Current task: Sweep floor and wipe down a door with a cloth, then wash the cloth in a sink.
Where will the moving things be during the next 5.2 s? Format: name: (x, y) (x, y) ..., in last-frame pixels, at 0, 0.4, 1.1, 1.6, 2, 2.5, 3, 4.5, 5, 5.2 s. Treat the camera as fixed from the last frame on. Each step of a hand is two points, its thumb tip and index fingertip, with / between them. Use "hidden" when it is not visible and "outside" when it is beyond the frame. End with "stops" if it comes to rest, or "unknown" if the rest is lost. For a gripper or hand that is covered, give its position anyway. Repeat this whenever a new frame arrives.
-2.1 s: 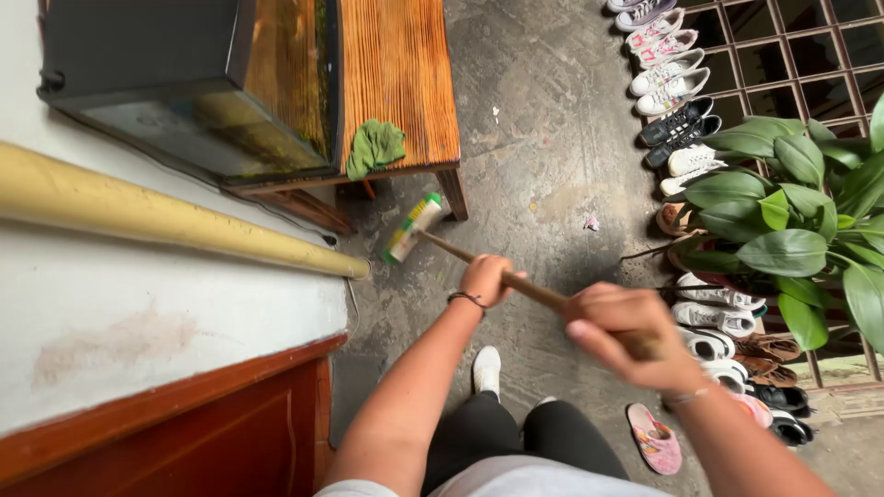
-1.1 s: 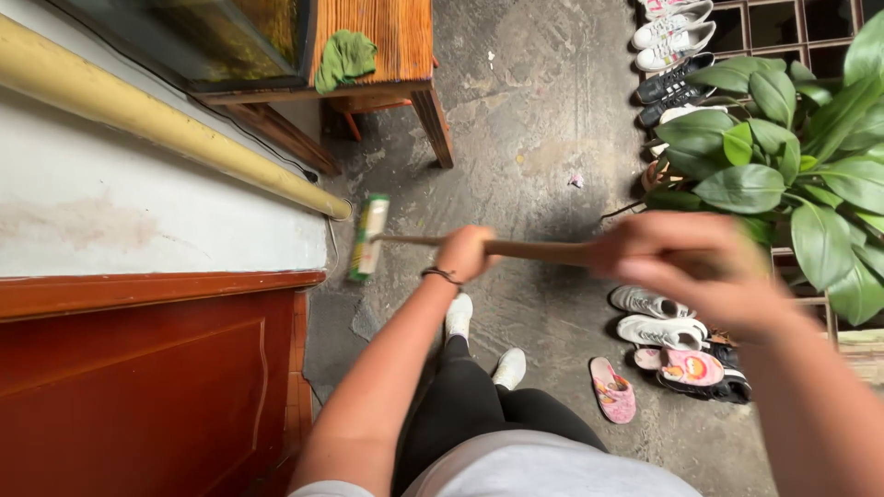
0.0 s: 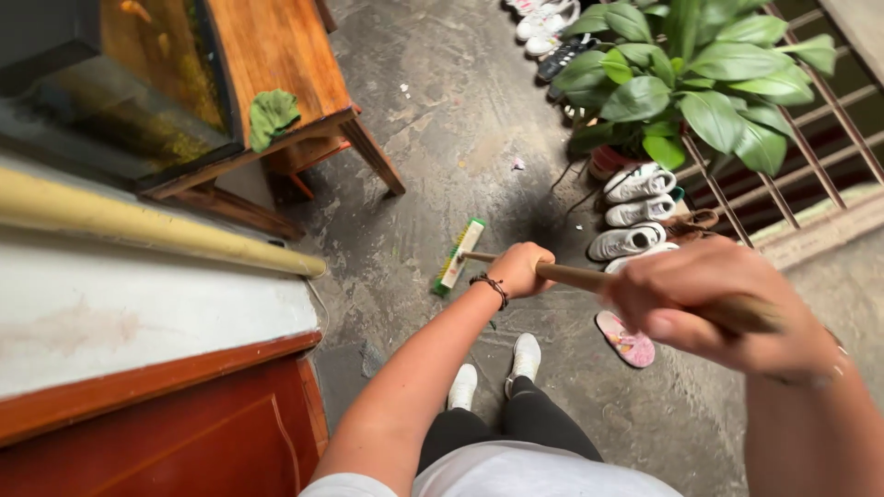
wooden-handled broom: (492, 258) (503, 192) (567, 233) (583, 226) (577, 263) (593, 278) (589, 228) (562, 284) (558, 341) (521, 319)
left hand: (555, 277)/(542, 275) (537, 242)/(537, 228) (616, 274)/(600, 267) (587, 268)/(590, 255) (615, 318)/(589, 312) (624, 333)/(613, 329) (604, 282)/(591, 275) (574, 328)/(574, 319) (590, 381)/(586, 372) (541, 342)/(540, 338)
right hand: (632, 320)/(677, 335) (544, 300)/(562, 306) (701, 387)/(694, 395) (614, 320)/(616, 336) (673, 373)/(664, 384) (696, 409)/(689, 419) (623, 370)/(640, 386) outside outside outside

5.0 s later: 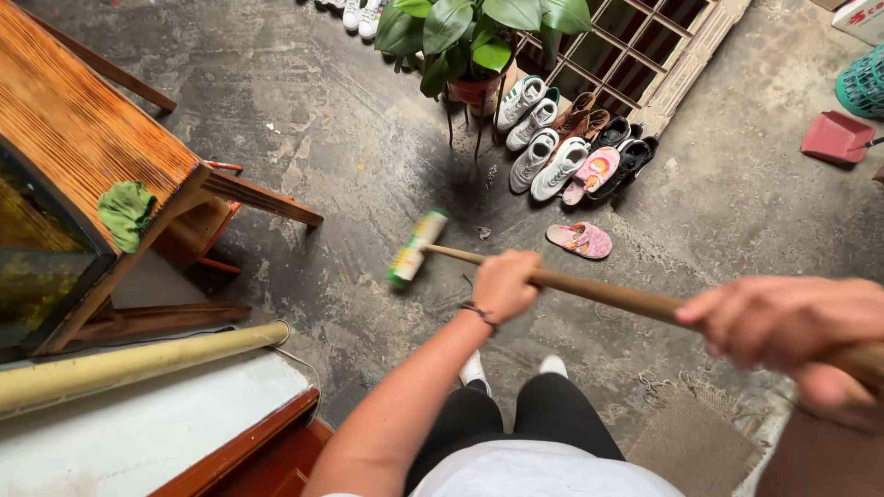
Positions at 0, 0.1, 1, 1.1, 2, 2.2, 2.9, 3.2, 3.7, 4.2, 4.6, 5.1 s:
wooden-handled broom: (472, 258) (439, 259) (565, 276) (587, 278) (595, 355) (652, 376) (472, 428) (449, 459) (447, 475) (514, 399) (474, 455) (388, 357)
green string: (488, 312) (488, 312) (488, 312) (488, 312) (524, 374) (538, 397) hidden hidden hidden hidden (509, 369) (509, 369)
left hand: (539, 282)/(532, 276) (488, 275)/(485, 271) (586, 285)/(583, 275) (603, 299)/(598, 290) (609, 345)/(613, 336) (727, 362)/(709, 364) (522, 380)/(517, 375) (523, 407)/(522, 401) (519, 392)/(514, 386) (513, 351)/(500, 340) (454, 390)/(440, 382) (387, 496)/outside
right hand: (790, 368)/(775, 378) (656, 332)/(654, 313) (786, 403)/(791, 418) (789, 412)/(780, 412) outside outside outside outside outside (533, 491)/(578, 481) (408, 437)/(441, 433) (362, 361)/(364, 352)

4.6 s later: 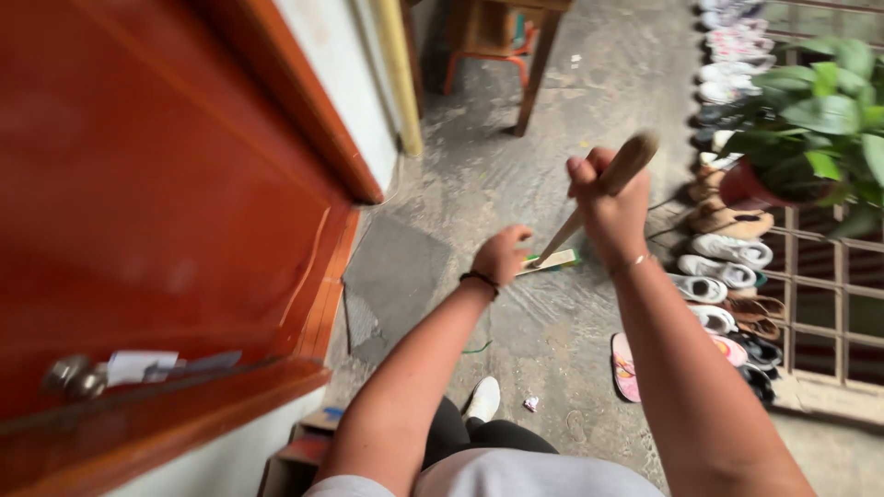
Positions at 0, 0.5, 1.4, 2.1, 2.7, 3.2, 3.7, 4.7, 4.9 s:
wooden-handled broom: (570, 226) (542, 189) (426, 101) (450, 149) stops
gray woven floor mat: (394, 286) (394, 286) (394, 286) (394, 286) (394, 286) (394, 286) (385, 278) (418, 288) (422, 277)
left hand: (525, 247)/(526, 233) (412, 237)/(402, 250) (328, 170)/(333, 175) (344, 252)/(347, 264) (373, 293)/(376, 297) (379, 290)/(382, 293) (376, 299)/(379, 301) (390, 281)/(391, 282) (398, 280)/(399, 281)
right hand: (573, 162)/(580, 190) (510, 165)/(515, 165) (345, 45)/(343, 31) (429, 238)/(431, 235) (433, 287)/(433, 288) (430, 304)/(434, 300) (410, 288)/(412, 291) (447, 235)/(448, 235) (466, 231)/(467, 234)

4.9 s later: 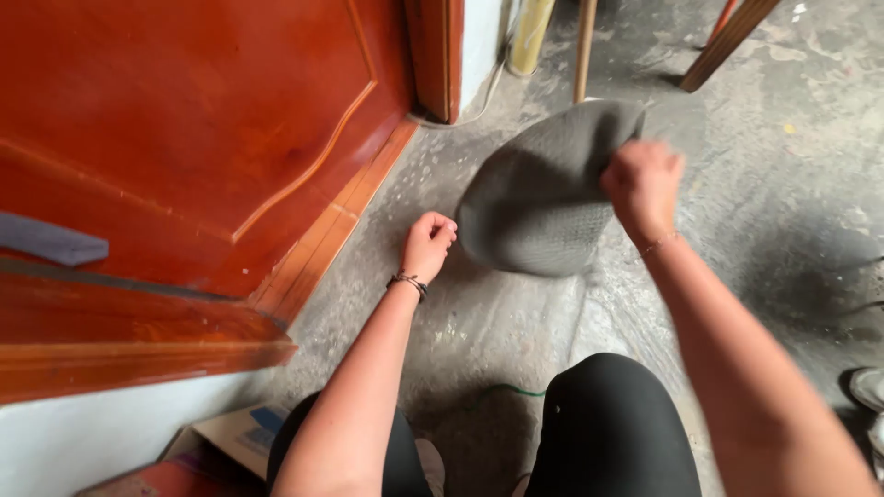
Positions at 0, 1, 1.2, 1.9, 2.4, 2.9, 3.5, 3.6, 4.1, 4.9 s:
gray woven floor mat: (546, 193) (754, 286) (810, 251) hidden outside outside outside outside outside outside
left hand: (452, 228)/(453, 231) (538, 222)/(535, 226) (597, 223)/(592, 224) outside unknown
right hand: (630, 159)/(635, 163) (826, 212)/(829, 215) (871, 193)/(882, 191) unknown

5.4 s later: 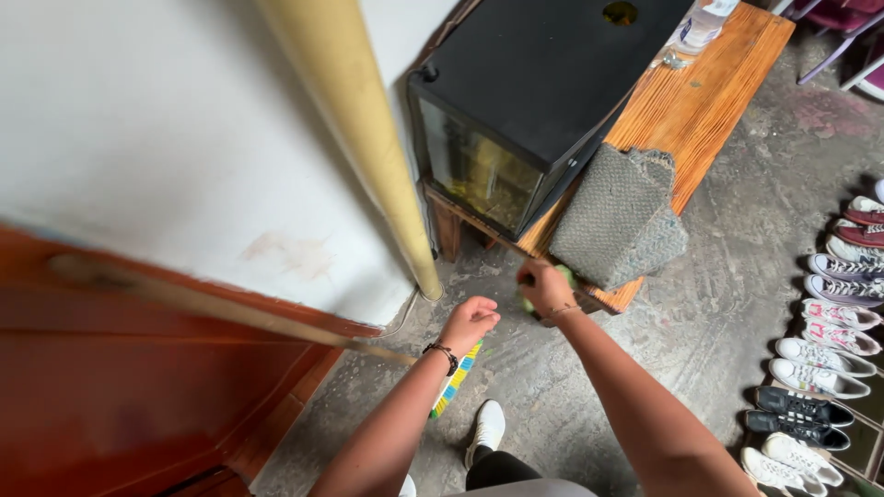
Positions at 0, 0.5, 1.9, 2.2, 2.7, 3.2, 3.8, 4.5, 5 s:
wooden-handled broom: (304, 331) (304, 331) outside outside outside outside outside outside outside
green cloth: (544, 287) (360, 365) outside outside outside outside outside outside outside
left hand: (494, 317)/(495, 308) (368, 364)/(369, 364) outside outside outside outside outside outside outside
right hand: (525, 286)/(523, 276) (271, 349)/(285, 294) outside outside outside outside outside outside unknown

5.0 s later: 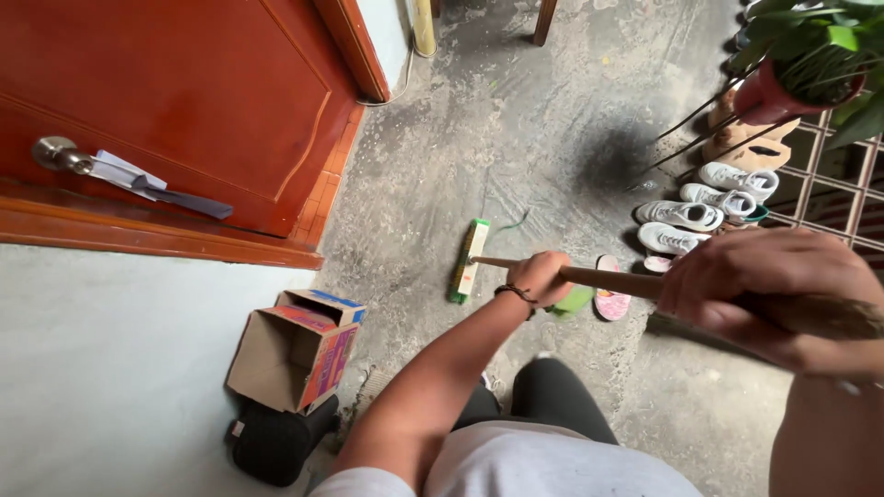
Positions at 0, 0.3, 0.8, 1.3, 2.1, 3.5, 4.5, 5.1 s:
wooden-handled broom: (507, 264) (469, 251) (559, 331) (504, 392) (548, 427) (711, 367) (773, 313) (680, 338)
green cloth: (572, 298) (507, 284) (616, 338) (485, 385) (499, 414) hidden hidden (671, 381)
left hand: (572, 275)/(564, 277) (518, 257)/(512, 266) (604, 303)/(590, 302) (546, 361)/(530, 364) (587, 409)/(565, 390) (736, 373)/(727, 358) (802, 340)/(783, 336) (717, 343)/(696, 336)
right hand: (694, 320)/(724, 333) (690, 299)/(680, 312) (815, 384)/(804, 383) (709, 460)/(727, 459) outside outside outside (867, 449)/(867, 404)

